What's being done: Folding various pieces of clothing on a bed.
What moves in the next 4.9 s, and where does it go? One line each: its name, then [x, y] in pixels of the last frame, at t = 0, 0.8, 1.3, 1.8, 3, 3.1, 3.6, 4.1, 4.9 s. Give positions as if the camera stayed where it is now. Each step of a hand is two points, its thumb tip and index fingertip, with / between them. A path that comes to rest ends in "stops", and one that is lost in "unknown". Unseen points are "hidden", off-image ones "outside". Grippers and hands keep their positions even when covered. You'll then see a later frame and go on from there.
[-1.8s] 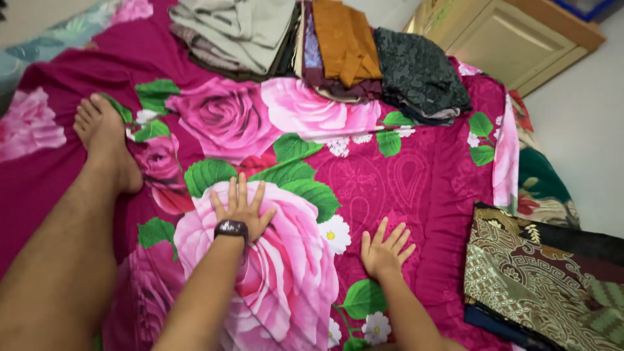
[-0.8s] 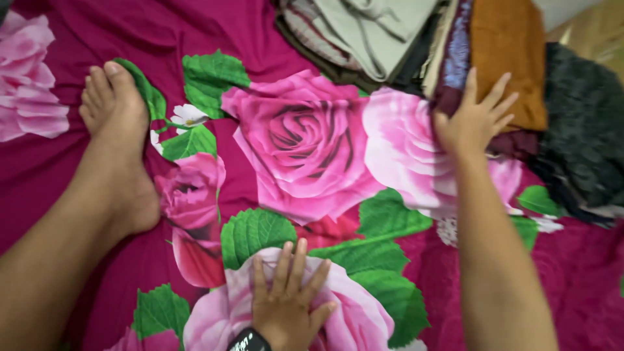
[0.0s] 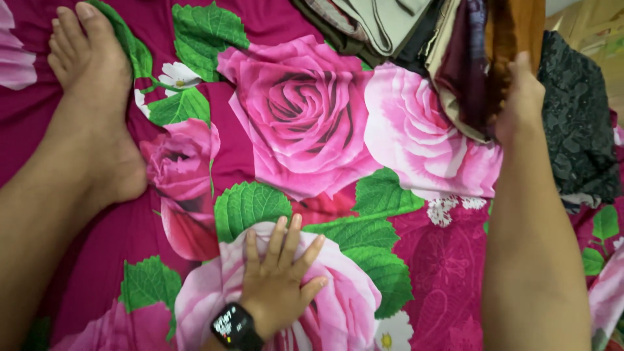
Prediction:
orange-brown batik shirt: [517, 44] outside outside outside outside outside outside outside [394, 345]
left hand: [327, 280]/[319, 236] [323, 345]/[354, 297] outside outside outside outside outside outside [317, 126]/[321, 114]

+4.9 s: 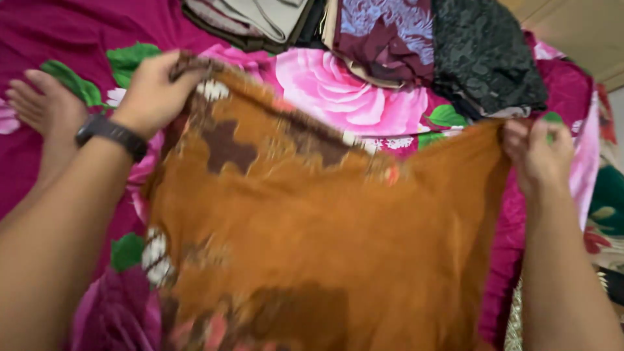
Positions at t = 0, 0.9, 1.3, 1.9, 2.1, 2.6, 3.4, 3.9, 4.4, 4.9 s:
orange-brown batik shirt: [327, 234] [336, 229] [330, 232] [327, 233] [324, 231] [325, 261] [320, 244] [318, 245] [322, 232] [319, 238]
left hand: [207, 80]/[213, 74] [197, 200]/[201, 206] [153, 176]/[161, 181] [182, 211]/[171, 200] [185, 224]/[185, 211] [173, 249]/[147, 221] [148, 193]/[137, 165] [160, 186]/[157, 178] [160, 155]/[158, 166] [163, 168]/[153, 176]
right hand: [536, 119]/[536, 124] [403, 329]/[445, 306] [442, 329]/[470, 322] outside outside outside [475, 307]/[493, 305] [483, 314]/[506, 311] [475, 308]/[498, 307] [469, 305]/[491, 303]

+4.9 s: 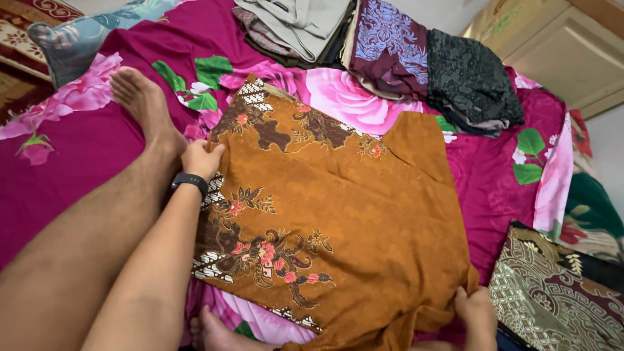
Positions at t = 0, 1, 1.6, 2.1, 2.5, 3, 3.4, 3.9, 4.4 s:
orange-brown batik shirt: [336, 216] [328, 203] stops
left hand: [223, 142]/[212, 149] [337, 144]/[339, 123] [308, 112]/[311, 93] [290, 113]/[290, 91] [343, 147]/[343, 126] [330, 136]/[335, 115] [352, 160]/[360, 143] [282, 100]/[275, 79] [301, 177]/[299, 152]
right hand: [461, 288]/[480, 289] [368, 161]/[382, 144] [375, 150]/[394, 137] [426, 181]/[446, 172] [372, 163]/[389, 149] [395, 172]/[405, 153] [354, 163]/[367, 141] [440, 194]/[460, 185] [392, 219]/[412, 202]

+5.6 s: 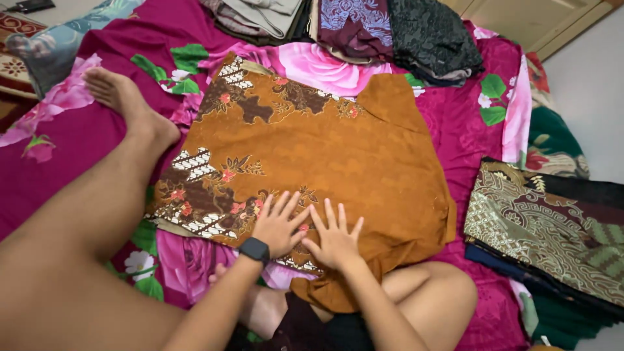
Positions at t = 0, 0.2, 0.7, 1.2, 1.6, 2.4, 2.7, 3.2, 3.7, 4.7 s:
left hand: [305, 233]/[309, 205] [261, 255]/[263, 199] [277, 251]/[283, 205] [237, 202]/[216, 179] [288, 235]/[290, 206] [298, 206]/[297, 183] [239, 162]/[227, 143] [276, 163]/[270, 136] [339, 204]/[347, 180] [266, 137]/[258, 114]
right hand: [306, 239]/[316, 203] [331, 278]/[343, 222] [330, 260]/[329, 220] [306, 254]/[319, 221] [337, 251]/[342, 221] [343, 210]/[350, 188] [386, 186]/[405, 172] [414, 180]/[429, 171] [345, 203]/[356, 181] [338, 196]/[342, 174]

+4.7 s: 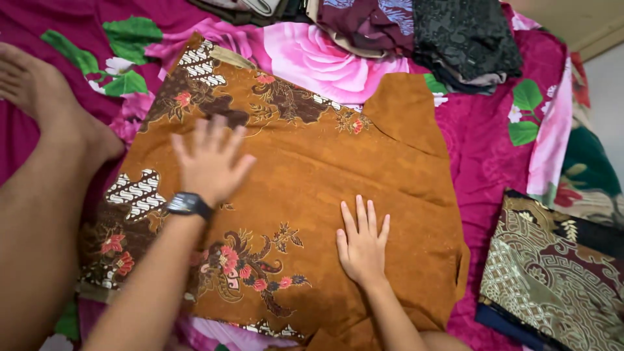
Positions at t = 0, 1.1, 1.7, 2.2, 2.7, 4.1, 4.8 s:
orange-brown batik shirt: [293, 200] [296, 167] [304, 196] [311, 243] [298, 244] [303, 230] [302, 241]
left hand: [251, 157]/[239, 126] [218, 60]/[212, 56] [207, 71]/[199, 70] [168, 160]/[168, 156] [354, 207]/[346, 178] [359, 209]/[362, 180] [374, 236]/[387, 206]
right hand: [340, 231]/[345, 204] [425, 107]/[452, 96] [447, 147]/[443, 140] [417, 220]/[412, 216] [407, 220]/[405, 218] [415, 215]/[424, 199] [382, 218]/[408, 192]

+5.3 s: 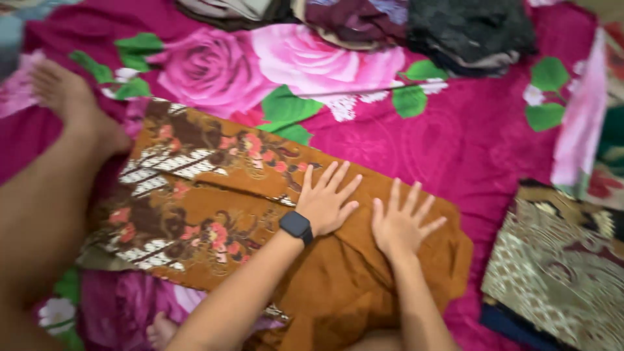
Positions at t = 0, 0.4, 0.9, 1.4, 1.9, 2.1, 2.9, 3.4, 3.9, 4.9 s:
left hand: [353, 202]/[355, 173] [249, 169]/[245, 138] [208, 142]/[197, 115] [263, 156]/[260, 125] [272, 154]/[268, 124] [264, 162]/[263, 133] [186, 139]/[159, 120] [246, 157]/[241, 127] [272, 169]/[269, 144] [277, 173]/[275, 146]
right hand: [376, 202]/[399, 179] [380, 209]/[402, 185] [377, 208]/[399, 186] [377, 208]/[399, 186] [376, 207]/[400, 185] [377, 207]/[400, 185] [381, 209]/[402, 188] [381, 207]/[403, 186] [379, 207]/[400, 186] [311, 170]/[318, 151]

